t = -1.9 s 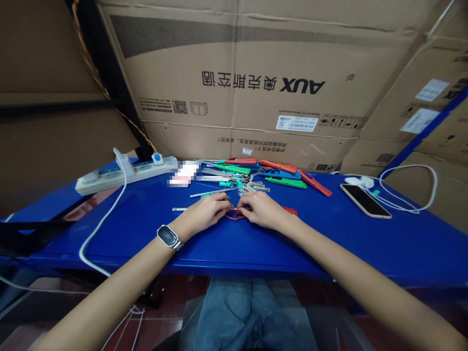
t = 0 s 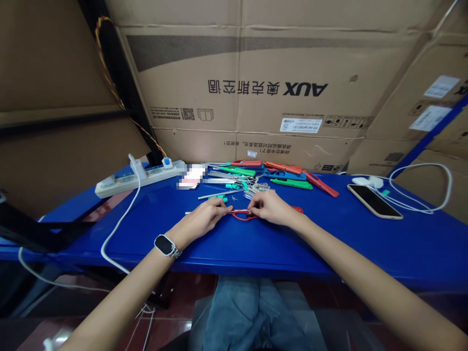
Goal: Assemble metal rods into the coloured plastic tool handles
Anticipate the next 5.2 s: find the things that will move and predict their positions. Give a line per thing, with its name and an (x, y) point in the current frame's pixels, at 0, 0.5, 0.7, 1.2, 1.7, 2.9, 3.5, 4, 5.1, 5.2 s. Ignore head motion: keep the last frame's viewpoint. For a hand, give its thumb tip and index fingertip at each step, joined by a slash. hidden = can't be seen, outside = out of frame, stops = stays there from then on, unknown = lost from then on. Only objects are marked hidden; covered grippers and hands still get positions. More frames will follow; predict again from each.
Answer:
right hand: (253, 210)/(249, 213) (253, 210)/(248, 213) (253, 210)/(248, 213) (252, 210)/(248, 213) (251, 210)/(248, 214) (252, 209)/(248, 212) (244, 208)/(243, 212) (239, 210)/(240, 213) (246, 210)/(242, 214) (246, 209)/(242, 214)

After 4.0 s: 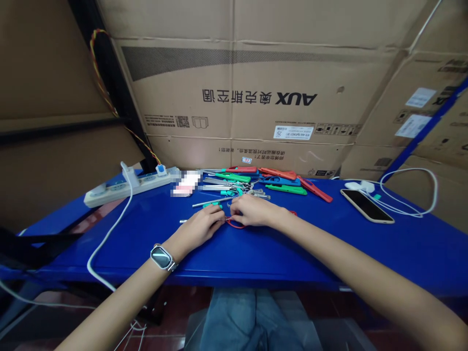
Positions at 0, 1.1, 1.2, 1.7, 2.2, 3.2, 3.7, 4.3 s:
red handle half with metal rod: (235, 222) (238, 223) (238, 223) (239, 223) (239, 221) (238, 222) (239, 222) (248, 220)
red handle cover half: (292, 213) (292, 213) (292, 213) (292, 213) (292, 213) (292, 213) (292, 213) (270, 208)
left hand: (225, 220)/(224, 227) (226, 224)/(231, 221) (225, 225)/(232, 220) (224, 224)/(230, 221) (223, 222)/(235, 219) (225, 222)/(234, 219) (225, 222)/(237, 219) (233, 214)/(238, 213)
right hand: (234, 218)/(235, 221) (241, 217)/(237, 222) (241, 216)/(237, 221) (247, 217)/(236, 216) (245, 213)/(239, 215) (247, 221)/(248, 225) (251, 220)/(242, 220) (272, 209)/(269, 203)

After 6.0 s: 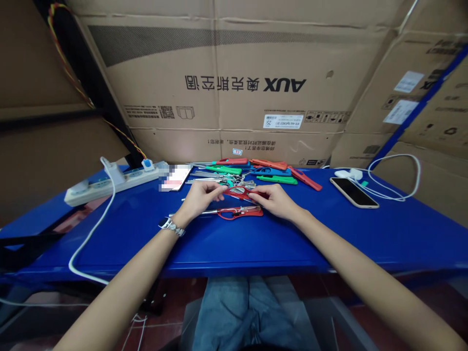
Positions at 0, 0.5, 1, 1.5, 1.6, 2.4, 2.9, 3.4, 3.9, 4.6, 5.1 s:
red handle half with metal rod: (238, 212) (238, 212) (238, 212) (238, 212) (238, 212) (234, 214) stops
red handle cover half: (246, 196) (243, 203) (261, 199) stops
small green plastic trigger: hidden hidden (230, 187) (232, 197) (234, 201) (230, 212) (233, 213) stops
left hand: (229, 187)/(225, 197) (221, 189)/(218, 195) (221, 190)/(219, 197) (228, 194)/(235, 192) (229, 197)/(235, 198) (226, 210)/(231, 213) (228, 209)/(228, 214) (228, 218)/(228, 220) stops
right hand: (249, 195)/(247, 200) (251, 198)/(253, 200) (229, 183)/(234, 184) (229, 192)/(233, 198) (230, 197)/(234, 203) (245, 220)/(238, 220) (239, 215)/(240, 215) (234, 212)/(233, 213) stops

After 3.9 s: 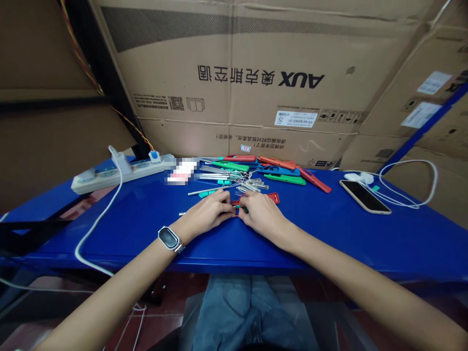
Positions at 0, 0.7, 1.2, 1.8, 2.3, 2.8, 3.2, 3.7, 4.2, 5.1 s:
red handle half with metal rod: (236, 214) (237, 212) (238, 213) (242, 213) (251, 211) (250, 214) (238, 214) (236, 213) (240, 214) (248, 213)
red handle cover half: (270, 199) (270, 199) (270, 199) (270, 199) (253, 198) (255, 186) (240, 200) (238, 201) (243, 198) (257, 195)
left hand: (236, 214)/(234, 217) (236, 215)/(236, 216) (237, 214)/(237, 217) (238, 219)/(242, 207) (239, 217)/(241, 209) (234, 217)/(237, 206) (230, 212)/(237, 210) (231, 211)/(235, 213) (231, 209)/(236, 210) (238, 219)/(237, 205)
right hand: (243, 208)/(242, 210) (242, 209)/(240, 208) (242, 210)/(240, 211) (251, 209)/(239, 197) (255, 200)/(255, 199) (259, 193)/(253, 189) (238, 212)/(248, 211) (243, 214)/(249, 212) (239, 208)/(240, 196) (256, 199)/(253, 190)

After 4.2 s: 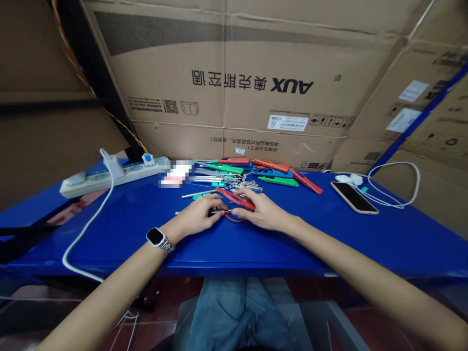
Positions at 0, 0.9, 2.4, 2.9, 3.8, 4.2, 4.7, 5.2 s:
red handle half with metal rod: (234, 216) (242, 215) (234, 214) (234, 215) (235, 217) (235, 217) (239, 217) (249, 215)
red handle cover half: (237, 200) (251, 197) (263, 203) (263, 203) (263, 203) (263, 203) (263, 203) (252, 196)
left hand: (225, 211)/(230, 212) (232, 221)/(231, 207) (233, 217)/(232, 223) (232, 217)/(235, 221) (233, 218)/(234, 220) (232, 218)/(233, 221) (231, 217)/(233, 219) (229, 207)/(235, 205)
right hand: (232, 210)/(234, 199) (250, 201)/(247, 192) (239, 214)/(236, 212) (240, 213)/(238, 211) (240, 215)/(237, 212) (239, 215)/(238, 215) (244, 207)/(240, 208) (250, 203)/(251, 197)

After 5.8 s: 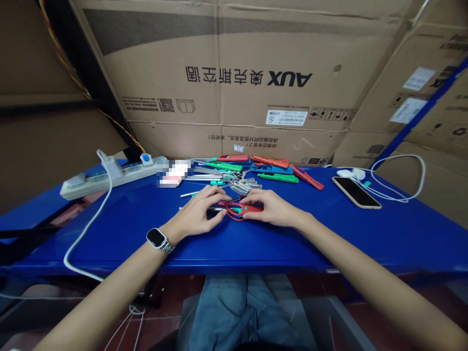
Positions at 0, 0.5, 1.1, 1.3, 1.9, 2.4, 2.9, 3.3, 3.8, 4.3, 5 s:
red handle half with metal rod: (237, 215) (249, 216) (248, 216) (248, 216) (247, 215) (235, 213) (234, 214) (235, 214) (236, 215) (246, 211) (247, 211)
red handle cover half: (243, 208) (247, 200) (247, 201) (251, 199) (256, 198) (273, 203) (273, 203) (273, 203) (273, 203) (254, 196) (253, 197)
left hand: (226, 211)/(233, 202) (240, 223)/(246, 216) (239, 221)/(244, 219) (236, 220)/(243, 211) (235, 220)/(239, 207) (233, 219)/(232, 221) (234, 218)/(232, 222) (235, 218)/(233, 222) (234, 218)/(233, 220) (229, 208)/(235, 206) (227, 198)/(230, 198)
right hand: (242, 218)/(236, 207) (247, 204)/(244, 196) (245, 207)/(241, 198) (250, 205)/(245, 196) (257, 200)/(255, 194) (238, 214)/(241, 211) (239, 211)/(239, 212) (240, 210)/(238, 210) (239, 213)/(238, 215) (254, 201)/(253, 193) (254, 198)/(250, 195)

